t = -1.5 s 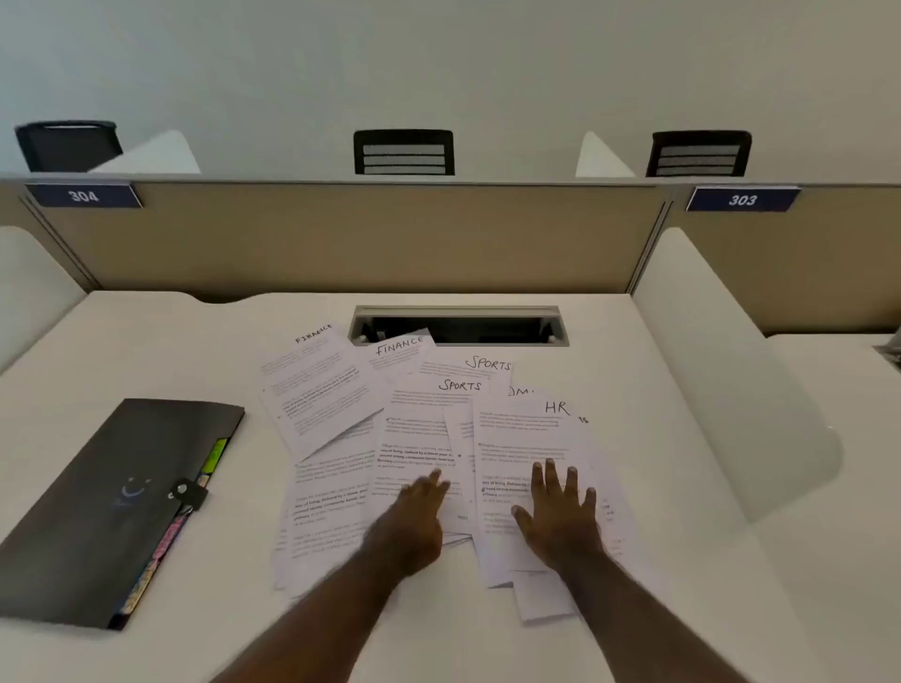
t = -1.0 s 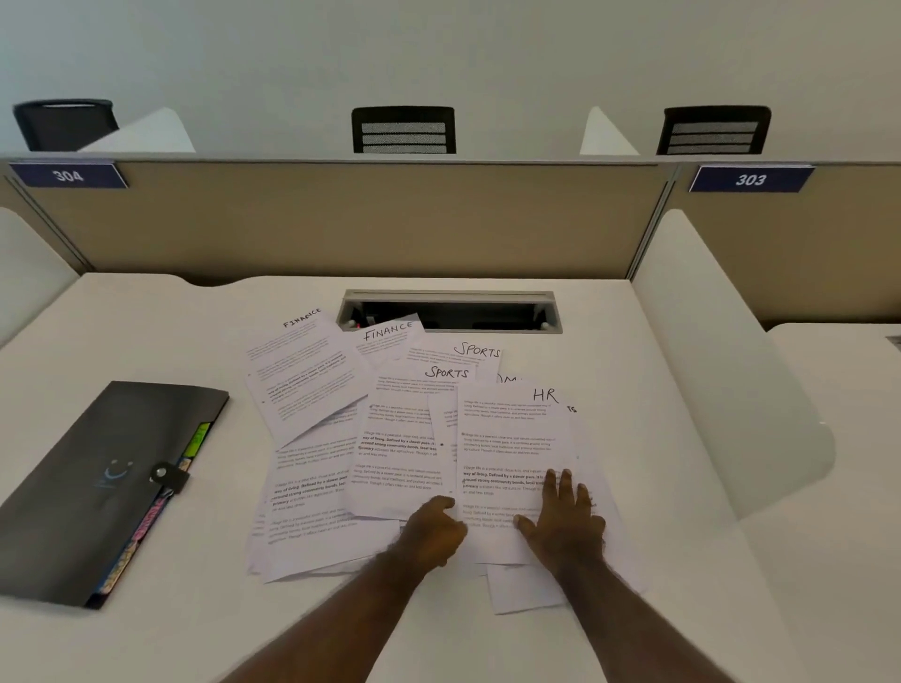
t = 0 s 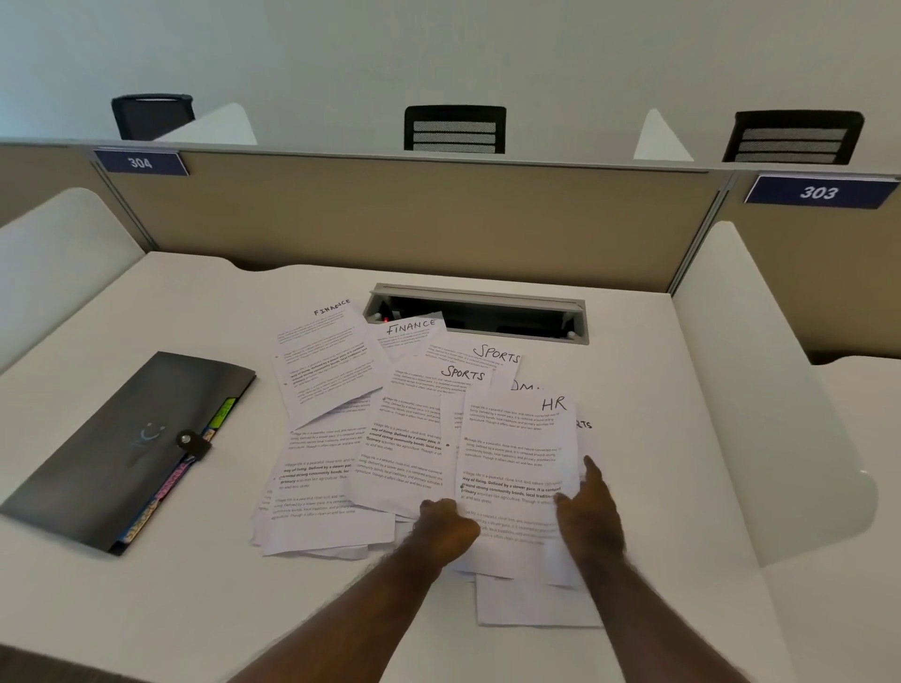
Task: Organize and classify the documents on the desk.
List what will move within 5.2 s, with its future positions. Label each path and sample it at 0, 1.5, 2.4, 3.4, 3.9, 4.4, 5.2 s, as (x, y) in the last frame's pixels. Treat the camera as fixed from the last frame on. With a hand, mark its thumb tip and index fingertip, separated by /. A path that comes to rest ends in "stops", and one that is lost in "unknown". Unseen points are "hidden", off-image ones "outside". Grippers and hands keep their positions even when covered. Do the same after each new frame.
printed sheet labeled HR: (517, 482) (372, 460) (520, 489) (576, 499) (572, 498) (583, 505) (579, 505)
printed sheet labeled SPORTS: (412, 439) (412, 439) (412, 439) (434, 447) (410, 433) stops
printed sheet with large SPORTS heading: (476, 358) (476, 358) (476, 358) (476, 358) (439, 403) (436, 401) (459, 422)
left hand: (476, 528)/(468, 524) (329, 457)/(338, 450) (347, 539)/(340, 471) (432, 490)/(440, 495) (401, 438)/(366, 432) (391, 430)/(385, 426) (417, 437)/(406, 424)
right hand: (556, 495)/(583, 466) (473, 485)/(497, 473) (549, 520)/(549, 513) (588, 530)/(597, 539) (587, 530)/(594, 547) (609, 549)/(597, 555) (604, 549)/(595, 556)

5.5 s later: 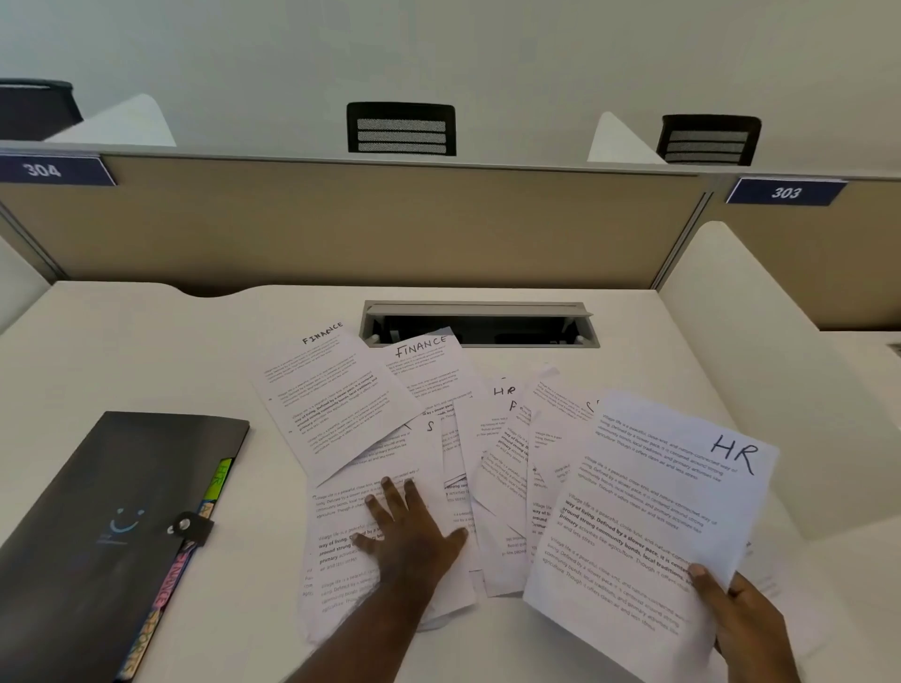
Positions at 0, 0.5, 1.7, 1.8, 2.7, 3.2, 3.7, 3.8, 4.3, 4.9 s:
printed sheet labeled HR: (650, 532) (618, 531) (496, 525) (493, 525) hidden hidden hidden hidden hidden hidden
second printed sheet labeled HR: hidden (375, 514) (484, 535) (485, 530) (418, 504) (411, 484) (404, 480) (404, 480) (400, 489) (403, 488)
third printed sheet labeled HR: (486, 451) (486, 451) (486, 451) (486, 451) (486, 451) (491, 427) (490, 428) (490, 428) (500, 404) (520, 342)
another printed sheet labeled SPORTS: (380, 521) hidden (354, 522) stops
left hand: (466, 527)/(405, 481) (445, 532)/(417, 491) (580, 524)/(545, 520) (554, 512)/(538, 490) (389, 509)/(374, 489) (372, 490)/(370, 473) (368, 488)/(367, 472) (368, 488)/(367, 473) (364, 496)/(363, 480) (362, 498)/(362, 481)
right hand: (691, 568)/(687, 576) (659, 564)/(657, 563) (563, 578)/(540, 529) (554, 556)/(537, 527) (487, 446)/(469, 473) (501, 395)/(505, 376) (499, 390)/(509, 374) (504, 388)/(508, 380) (522, 374)/(521, 381) (576, 285)/(576, 282)

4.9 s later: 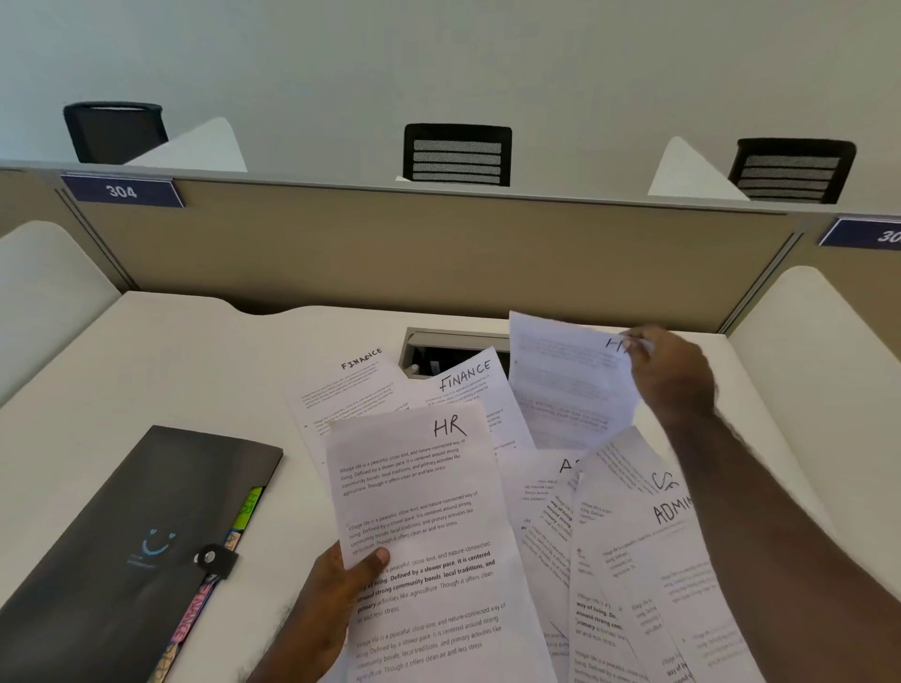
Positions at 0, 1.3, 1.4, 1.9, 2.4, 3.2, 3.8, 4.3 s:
second printed sheet labeled HR: (431, 545) (491, 605) (492, 609) (494, 617) hidden hidden hidden hidden
third printed sheet labeled HR: (570, 394) (541, 670) (536, 670) outside (546, 675) (609, 676) (612, 682) outside
printed sheet with small FINANCE heading: (348, 406) (348, 406) (348, 406) (348, 406) (348, 406) (372, 430) (375, 444) (397, 524)
left hand: (387, 556)/(388, 534) (464, 607)/(474, 588) (459, 599)/(472, 591) (454, 600)/(475, 600) (428, 547)/(441, 547) (357, 485)/(363, 469) (334, 530)/(354, 505) outside/(398, 640)
right hand: (638, 338)/(638, 333) (580, 476)/(589, 472) (582, 477)/(591, 471) (593, 595)/(574, 577) (592, 664)/(597, 645) outside/(668, 682) outside outside

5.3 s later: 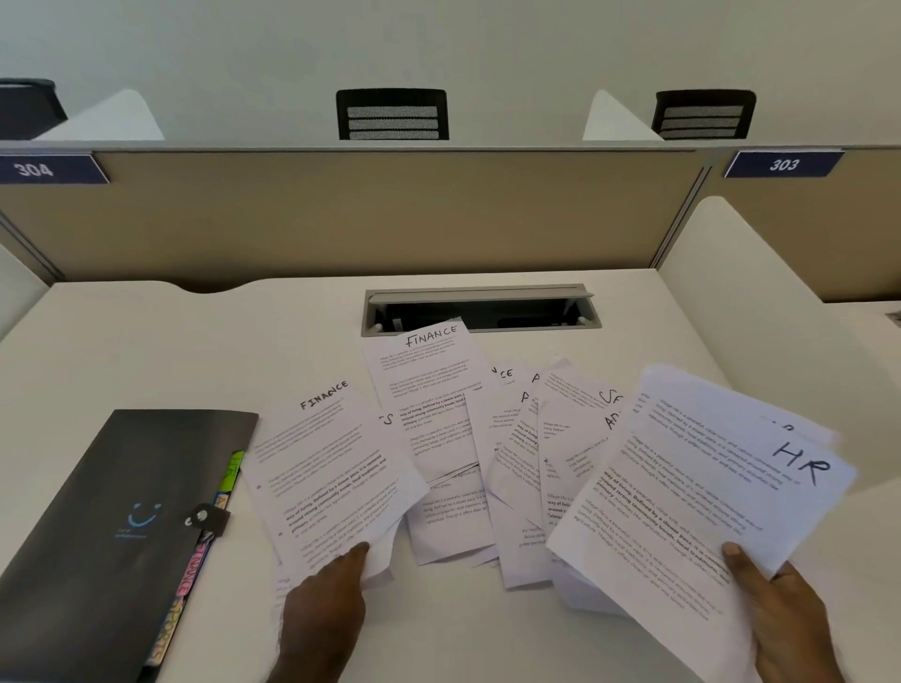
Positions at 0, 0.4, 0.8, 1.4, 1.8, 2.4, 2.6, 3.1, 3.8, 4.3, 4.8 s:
third printed sheet labeled HR: (697, 524) (609, 528) (520, 535) (501, 549) (501, 546) (496, 531) (497, 531) (469, 533) stops
printed sheet with small FINANCE heading: (331, 482) (356, 497) stops
printed sheet labeled SPORTS: hidden hidden hidden (754, 548) (754, 548) (754, 548) (754, 548) (654, 512) (742, 472) (772, 359) (722, 489)
printed sheet with large SPORTS heading: (532, 451) (532, 451) (532, 451) (532, 451) (532, 451) (532, 451) (532, 451) (532, 451) (532, 451) (532, 451) (591, 460)
printed sheet with small SPORTS heading: (727, 525) (727, 525) (727, 525) (758, 536) (781, 563) (855, 559) (827, 560) (856, 561) stops
printed sheet labeled ADMIN: (623, 465) (623, 465) (623, 465) (623, 465) (646, 510) (735, 495) (673, 491) (669, 491) (669, 491) (669, 491) hidden
another printed sheet labeled SPORTS: (338, 528) (340, 548) hidden hidden hidden hidden hidden hidden hidden hidden hidden
left hand: (355, 592)/(361, 583) (481, 541)/(452, 495) (482, 549)/(473, 516) (473, 578)/(453, 539) (467, 573)/(457, 539) (465, 556)/(452, 523) (466, 556)/(451, 520) (436, 561)/(420, 523) (437, 558)/(421, 518) stops
right hand: (728, 545)/(726, 545) (654, 540)/(654, 535) (627, 516)/(623, 503) (676, 565)/(686, 518) (643, 595)/(679, 539) (760, 566)/(760, 530) (688, 545)/(722, 514) (582, 584)/(590, 552) (714, 464)/(725, 419) (798, 422)/(827, 371) (614, 537)/(613, 479)

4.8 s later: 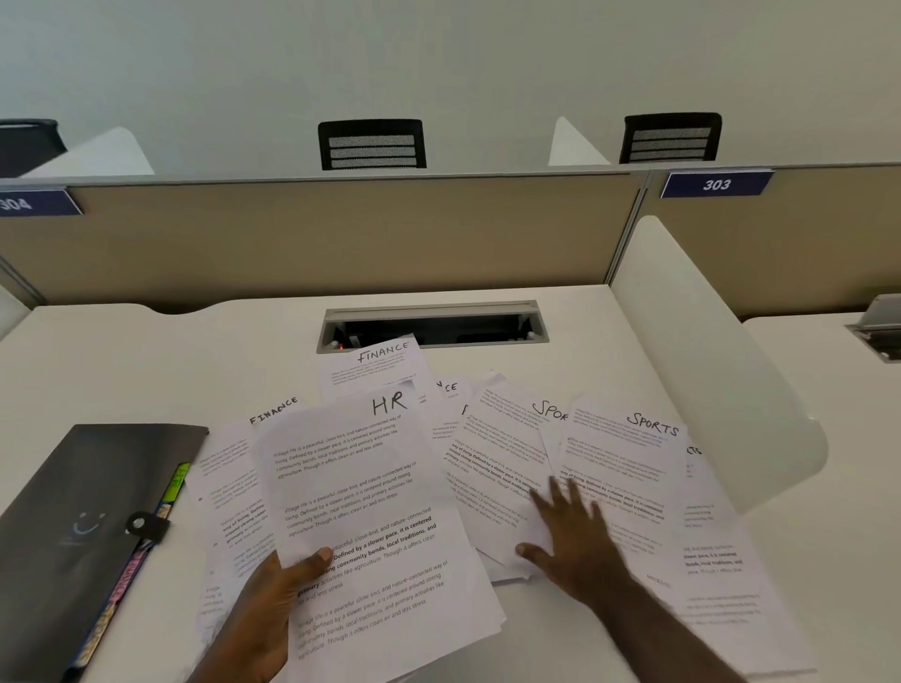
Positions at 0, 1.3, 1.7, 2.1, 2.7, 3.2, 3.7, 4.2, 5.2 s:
third printed sheet labeled HR: (370, 532) (357, 514) (361, 515) (444, 527) (547, 514) (556, 509) (552, 505) (555, 503) (556, 513)
printed sheet with large FINANCE heading: (374, 372) (374, 372) (374, 372) (374, 372) (374, 372) (346, 402) (339, 399) (346, 402) (368, 398)
printed sheet with large SPORTS heading: (504, 468) (621, 361) (612, 479) (621, 458) stops
left hand: (334, 555)/(327, 525) (322, 539)/(312, 506) (328, 541)/(322, 511) (404, 537)/(403, 511) (368, 511)/(362, 473) (385, 489)/(383, 448) (377, 478)/(386, 469) (385, 455)/(372, 468) (408, 485)/(414, 453)
right hand: (518, 542)/(536, 487) (706, 417)/(700, 382) (621, 564)/(605, 521) (532, 532)/(526, 517) (583, 549)/(581, 535) (578, 553)/(588, 533) (584, 560)/(587, 529) (584, 553)/(592, 532) (592, 568)/(591, 548)

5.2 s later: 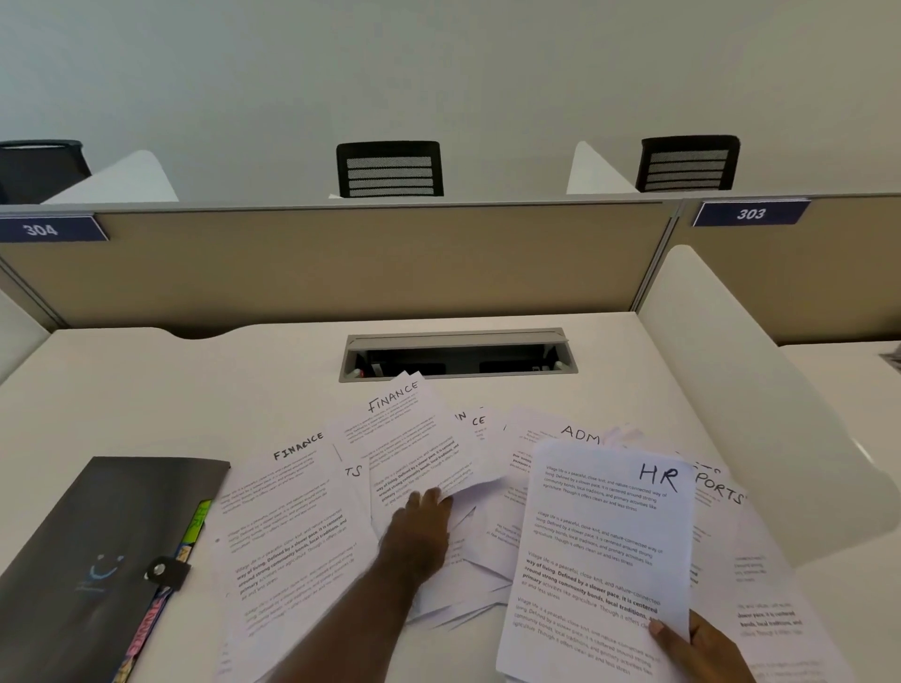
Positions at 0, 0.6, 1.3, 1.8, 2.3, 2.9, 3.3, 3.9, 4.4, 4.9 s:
third printed sheet labeled HR: (600, 566) (598, 561) (593, 568) (595, 576) (599, 579) (602, 572) (603, 577) (611, 573) (624, 574) (627, 587)
printed sheet with large FINANCE heading: (412, 451) (424, 402) (357, 442) (358, 536) (354, 528) stops
printed sheet with small ADMIN heading: hidden (443, 516) (443, 516) (443, 516) (454, 498) (419, 481) (436, 486) (467, 490) (443, 486) (403, 470)
left hand: (439, 528)/(444, 494) (400, 428)/(404, 418) (311, 519)/(339, 489) (430, 598)/(427, 557) (442, 574)/(449, 538) (380, 516)/(370, 493) (410, 536)/(412, 509) (454, 569)/(455, 532) (416, 549)/(421, 541) (369, 515)/(360, 495)
right hand: (644, 631)/(641, 608) (644, 614)/(645, 594) (636, 614)/(641, 601) (645, 621)/(644, 614) (647, 629)/(648, 617) (648, 621)/(648, 610) (648, 627)/(649, 615) (656, 628)/(656, 616) (663, 621)/(663, 610) (678, 643)/(680, 629)

